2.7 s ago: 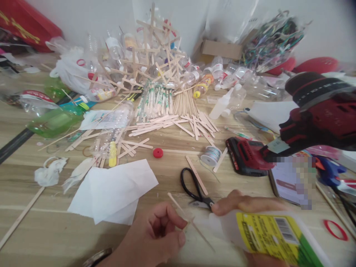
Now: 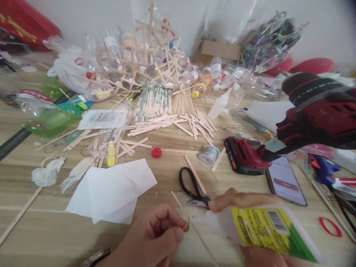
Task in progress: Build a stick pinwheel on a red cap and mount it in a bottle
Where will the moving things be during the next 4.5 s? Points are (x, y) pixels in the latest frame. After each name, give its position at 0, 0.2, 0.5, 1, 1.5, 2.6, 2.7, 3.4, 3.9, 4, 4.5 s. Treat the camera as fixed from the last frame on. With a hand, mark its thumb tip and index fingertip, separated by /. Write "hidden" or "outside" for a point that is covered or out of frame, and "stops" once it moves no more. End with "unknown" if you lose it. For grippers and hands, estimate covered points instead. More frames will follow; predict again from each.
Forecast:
small glue bottle with yellow label: (261, 228) (262, 227) (264, 227) (266, 225) (248, 184) (181, 134) stops
flat wooden stick with a short skewer axle: (190, 222) (189, 222) (189, 221) (189, 220) (185, 219) (186, 216) (186, 217) (186, 214) stops
left hand: (191, 226)/(181, 232) (192, 225)/(180, 231) (189, 222)/(181, 233) (186, 219)/(183, 233) (185, 216)/(181, 231) (183, 218)/(181, 227) (183, 218)/(181, 227) (182, 216)/(180, 227) (183, 218)/(183, 224) stops

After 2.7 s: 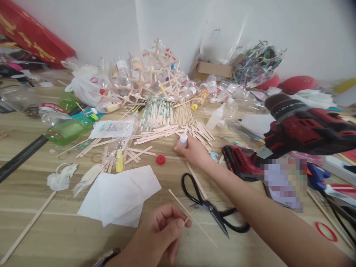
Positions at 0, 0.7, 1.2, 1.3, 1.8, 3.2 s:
flat wooden craft stick: (196, 181) (196, 181) (194, 177) (195, 176) (199, 176) (189, 195)
left hand: (188, 214)/(186, 227) (187, 214)/(185, 227) (188, 215)/(188, 224) (188, 214)/(188, 224) (188, 214)/(187, 225) (186, 207)/(182, 227)
right hand: (175, 144)/(177, 140) (201, 149)/(200, 145) (203, 184)/(202, 189) (203, 185)/(202, 189) (207, 181)/(202, 178) (192, 203)/(182, 208)

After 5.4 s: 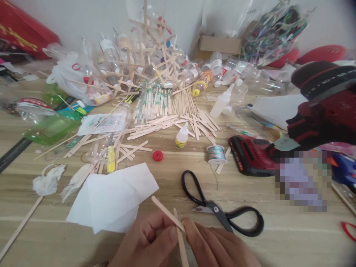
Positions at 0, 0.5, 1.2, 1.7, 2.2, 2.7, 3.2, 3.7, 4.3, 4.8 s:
flat wooden stick with a short skewer axle: (181, 239) (182, 237) (183, 236) (179, 239) (184, 252) (182, 237) (178, 236) (183, 239) (184, 237) (185, 236)
flat wooden craft stick: hidden hidden (178, 228) (178, 243) (187, 247) (188, 245) (186, 242) (188, 243) (190, 242) (192, 245)

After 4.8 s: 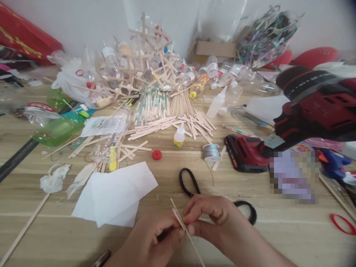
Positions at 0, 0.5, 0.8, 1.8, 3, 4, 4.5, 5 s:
flat wooden stick with a short skewer axle: (181, 224) (183, 221) (188, 213) (189, 208) (192, 216) (193, 215) (188, 210) (186, 214)
flat wooden craft stick: (187, 231) (190, 230) (193, 220) (195, 216) (196, 220) (198, 219) (195, 217) (192, 218)
left hand: (189, 225)/(182, 247) (192, 224)/(185, 244) (193, 219)/(186, 236) (193, 214)/(184, 229) (194, 213)/(190, 226) (194, 209)/(192, 230) (190, 205)/(187, 228) (191, 209)/(187, 235)
right hand: (178, 226)/(186, 234) (181, 223)/(187, 230) (186, 218)/(189, 219) (186, 208)/(191, 216) (190, 201)/(194, 217) (191, 202)/(196, 218) (187, 206)/(177, 204) (188, 215)/(183, 204)

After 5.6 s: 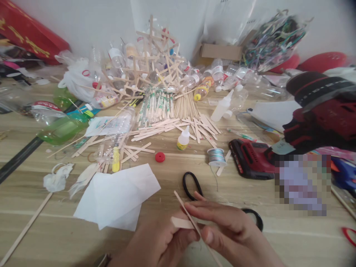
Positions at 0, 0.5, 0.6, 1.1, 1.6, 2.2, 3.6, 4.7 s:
left hand: (199, 230)/(214, 248) (192, 226)/(206, 245) (193, 223)/(203, 246) (196, 226)/(201, 247) (198, 226)/(203, 246) (197, 229)/(199, 244) (194, 228)/(197, 248) (197, 229)/(201, 248)
right hand: (198, 236)/(188, 211) (193, 245)/(181, 210) (193, 247)/(179, 210) (192, 247)/(176, 220) (192, 247)/(177, 227) (192, 248)/(176, 224) (199, 210)/(190, 207) (206, 242)/(202, 184)

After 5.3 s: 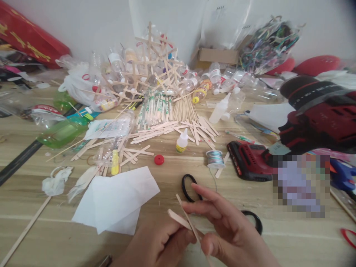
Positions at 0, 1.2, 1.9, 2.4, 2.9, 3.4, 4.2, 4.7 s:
left hand: (195, 227)/(205, 249) (193, 227)/(194, 249) (194, 228)/(196, 248) (190, 227)/(197, 246) (193, 227)/(203, 240) (192, 227)/(195, 247) (193, 226)/(199, 245) (195, 228)/(198, 250)
right hand: (198, 241)/(191, 188) (199, 243)/(189, 199) (198, 242)/(191, 201) (197, 241)/(191, 201) (201, 216)/(188, 199) (196, 224)/(187, 200) (207, 206)/(207, 204) (209, 214)/(207, 221)

